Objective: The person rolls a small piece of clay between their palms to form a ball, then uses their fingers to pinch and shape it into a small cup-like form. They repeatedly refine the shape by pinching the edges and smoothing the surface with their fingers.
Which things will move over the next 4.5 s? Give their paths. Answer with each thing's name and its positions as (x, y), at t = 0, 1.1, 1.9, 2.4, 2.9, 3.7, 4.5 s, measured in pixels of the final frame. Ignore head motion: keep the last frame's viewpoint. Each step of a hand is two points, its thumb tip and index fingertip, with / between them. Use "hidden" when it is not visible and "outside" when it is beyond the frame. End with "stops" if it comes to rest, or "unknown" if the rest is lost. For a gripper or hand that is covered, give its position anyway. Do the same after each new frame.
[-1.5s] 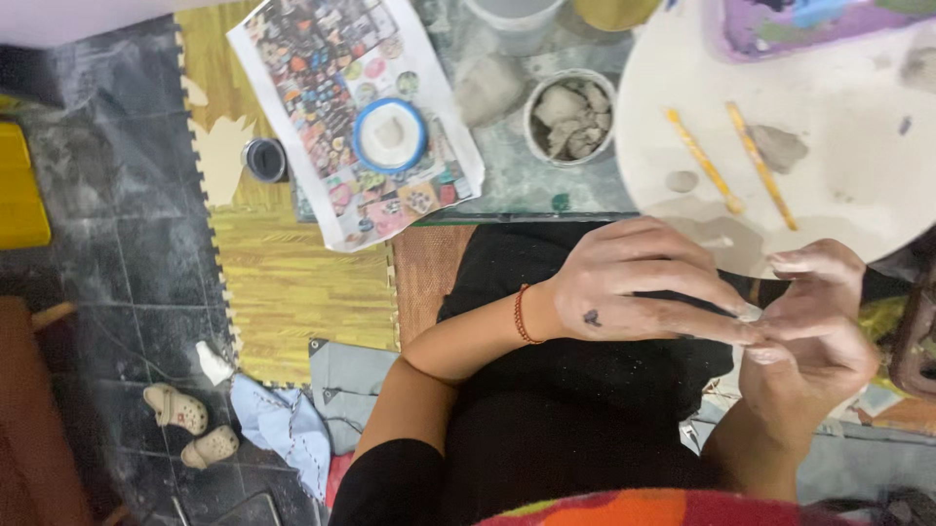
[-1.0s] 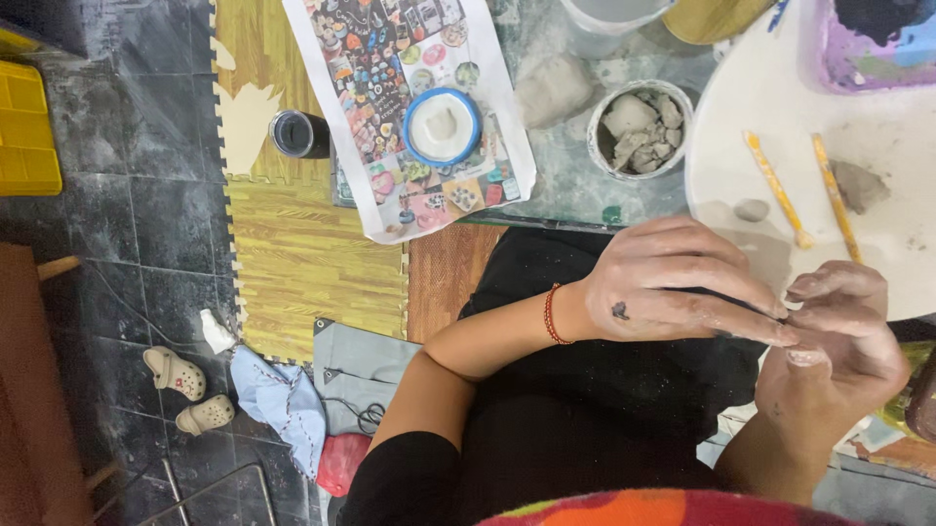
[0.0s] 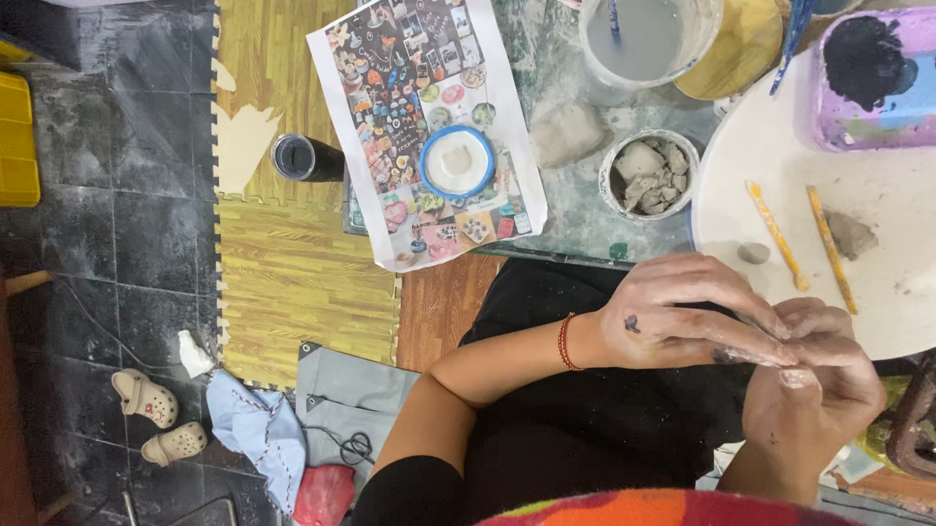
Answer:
small rounded gray clay piece: (753, 253) (753, 253) (795, 332) (814, 364) (797, 360) stops
tiny gray clay bit: hidden (874, 365) (814, 360) (800, 367) (817, 364) stops
left hand: (742, 364)/(775, 351) (755, 281)/(775, 220) (768, 350)/(771, 320) (771, 377)/(822, 338) (783, 385)/(824, 341) (775, 375)/(803, 332) (773, 373)/(798, 331)
right hand: (790, 364)/(781, 357) (876, 373)/(893, 377) (819, 373)/(833, 367) (798, 379)/(820, 370) (790, 370)/(815, 362) (798, 366)/(807, 355) (804, 369)/(806, 359)

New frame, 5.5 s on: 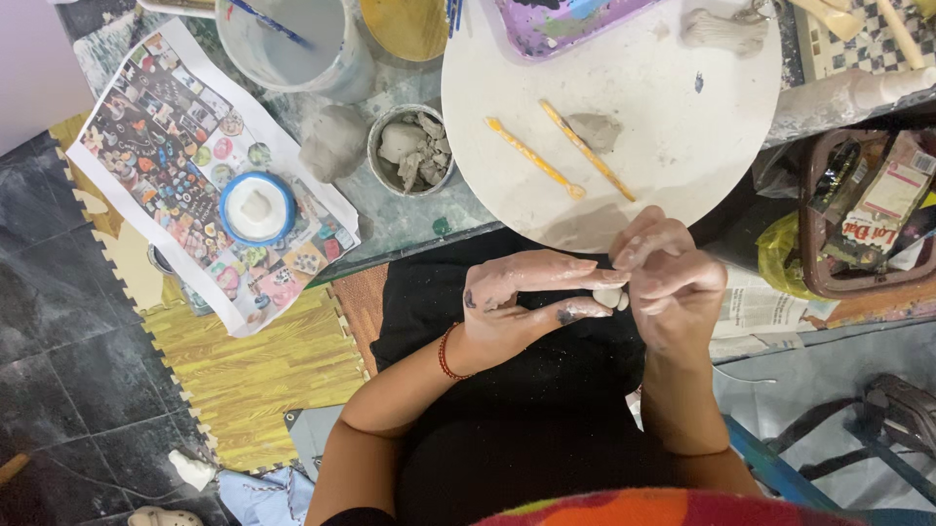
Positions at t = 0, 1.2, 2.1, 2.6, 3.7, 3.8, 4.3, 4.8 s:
small rounded gray clay piece: (607, 295) (602, 274) (564, 214) (552, 215) stops
left hand: (585, 315)/(586, 266) (588, 290)/(583, 230) (563, 242)/(552, 172) (538, 222)/(515, 161) (544, 227)/(525, 160) (544, 225)/(524, 160) (546, 223)/(526, 157) (578, 271)/(565, 238)
right hand: (644, 307)/(644, 292) (676, 256)/(685, 239) (646, 203)/(686, 188) (605, 162)/(622, 134) (622, 149)/(640, 138) (627, 151)/(632, 135) (630, 152)/(636, 143) (612, 232)/(612, 229)

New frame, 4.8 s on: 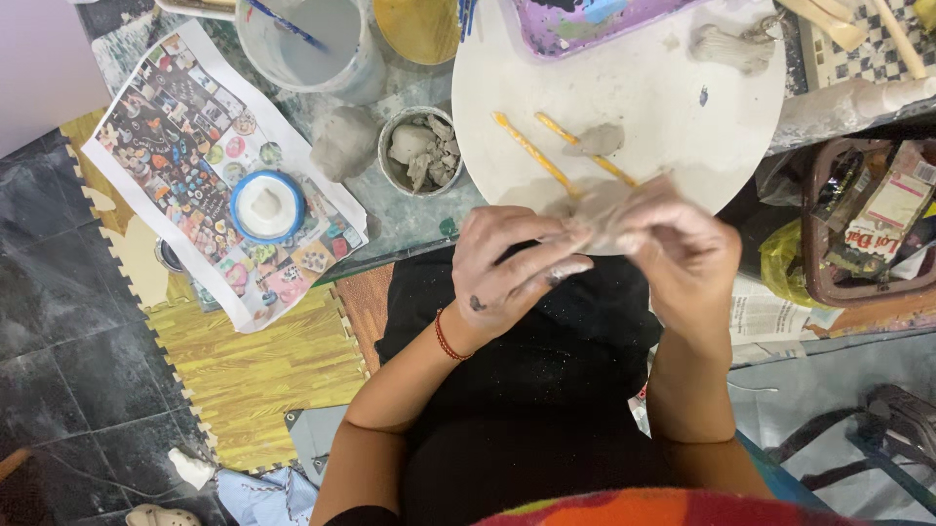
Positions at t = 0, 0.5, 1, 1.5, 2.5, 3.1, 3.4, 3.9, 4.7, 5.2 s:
tiny gray clay ball: (616, 234) (594, 278) (597, 274) (593, 264) (599, 266) (505, 268) (510, 270) (511, 272) (512, 275) (502, 315)
left hand: (586, 274)/(575, 240) (577, 287)/(579, 272) (589, 284)/(593, 265) (573, 272)/(586, 256) (590, 279)/(599, 239) (440, 170)/(539, 124) (418, 177)/(521, 123) (430, 184)/(542, 123) (419, 188)/(529, 124) (423, 189)/(530, 127)
right hand: (620, 236)/(619, 233) (595, 283)/(596, 267) (602, 269)/(602, 258) (603, 256)/(588, 256) (592, 265)/(613, 248) (517, 316)/(512, 271) (530, 355)/(522, 270) (520, 349)/(515, 272) (540, 348)/(526, 259) (536, 386)/(518, 308)

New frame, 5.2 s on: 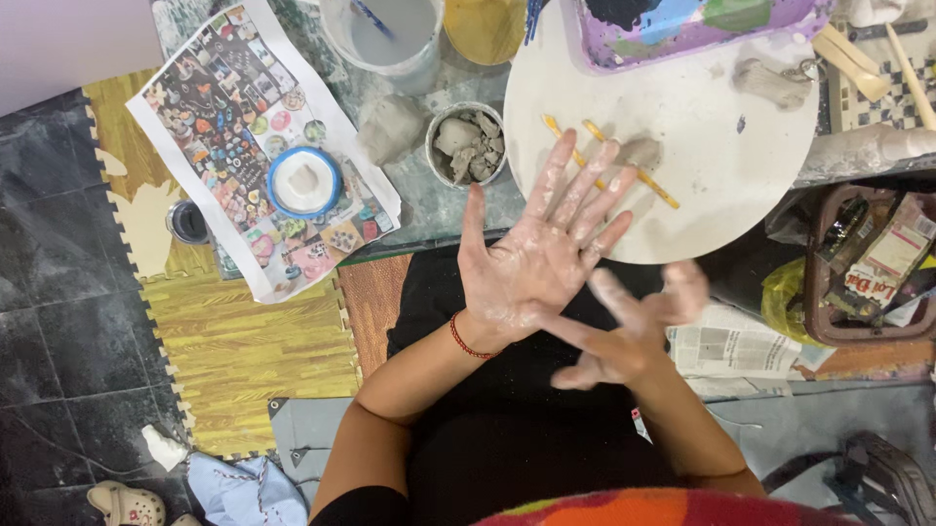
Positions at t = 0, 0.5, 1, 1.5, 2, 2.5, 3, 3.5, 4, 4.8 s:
tiny gray clay ball: (526, 313) (532, 289) (585, 301) (623, 311) (623, 311) (592, 266) hidden hidden hidden hidden
left hand: (465, 182)/(573, 134) (469, 180)/(580, 137) (561, 249)/(607, 199) (610, 317)/(622, 302) (608, 320)/(618, 305) (581, 274)/(591, 266) (571, 257)/(582, 246) (576, 256)/(586, 244) stops
right hand: (552, 385)/(539, 309) (538, 329)/(543, 277) (572, 310)/(592, 300) (602, 321)/(630, 307) (620, 334)/(644, 311) (661, 268)/(679, 275) (671, 177)/(667, 166) (662, 179)/(668, 172) (658, 171)/(672, 175) (670, 191)/(680, 180)

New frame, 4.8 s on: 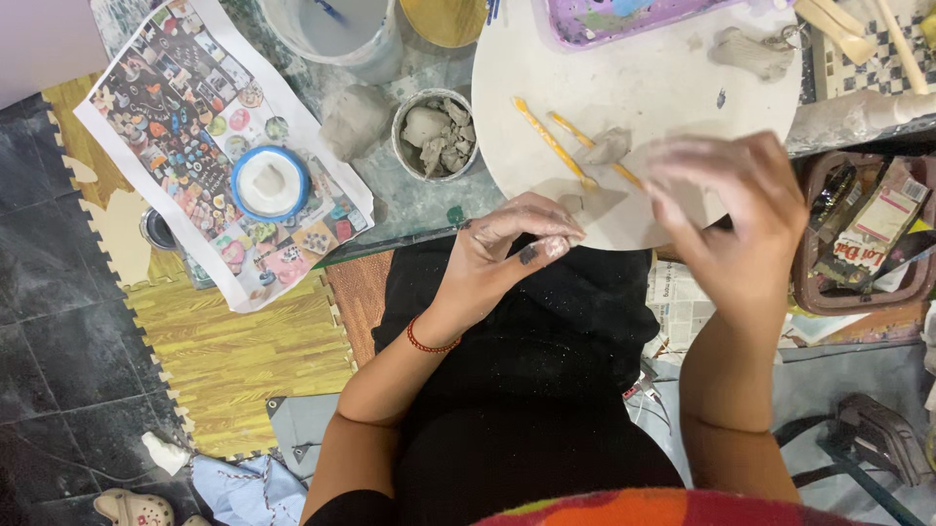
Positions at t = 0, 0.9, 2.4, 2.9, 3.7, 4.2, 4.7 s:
tiny gray clay ball: hidden (601, 302) (605, 301) (609, 295) (606, 307) (531, 296) (540, 283)
left hand: (563, 249)/(570, 239) (587, 305)/(602, 291) (585, 316)/(599, 293) (590, 300)/(603, 287) (594, 321)/(599, 301) (481, 192)/(591, 163) (488, 203)/(607, 177)
right hand: (653, 172)/(662, 161) (593, 316)/(615, 291) (601, 309)/(613, 297) (598, 301)/(629, 283) (594, 314)/(616, 305) (547, 365)/(542, 295) (552, 348)/(551, 267)

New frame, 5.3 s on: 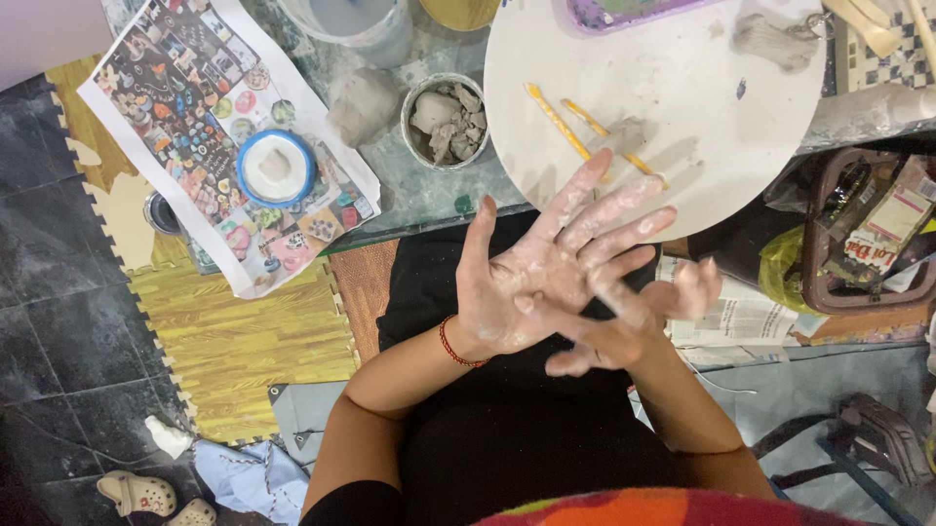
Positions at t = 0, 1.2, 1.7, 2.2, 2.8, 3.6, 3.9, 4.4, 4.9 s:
tiny gray clay ball: (528, 301) (556, 315) (571, 332) (568, 315) (622, 328) (611, 333) (609, 330) (604, 331) (614, 336)
left hand: (481, 196)/(604, 155) (477, 213)/(608, 163) (491, 223)/(635, 200) (484, 224)/(614, 177) (587, 345)/(612, 326) (577, 338)/(596, 328) (574, 333)/(595, 323) (580, 335)/(601, 327) (589, 341)/(602, 318)
right hand: (546, 368)/(537, 296) (592, 393)/(563, 310) (583, 347)/(582, 309) (557, 319)/(580, 309) (632, 341)/(628, 332) (604, 338)/(613, 335) (604, 331)/(613, 329) (597, 336)/(613, 318) (602, 336)/(630, 335)

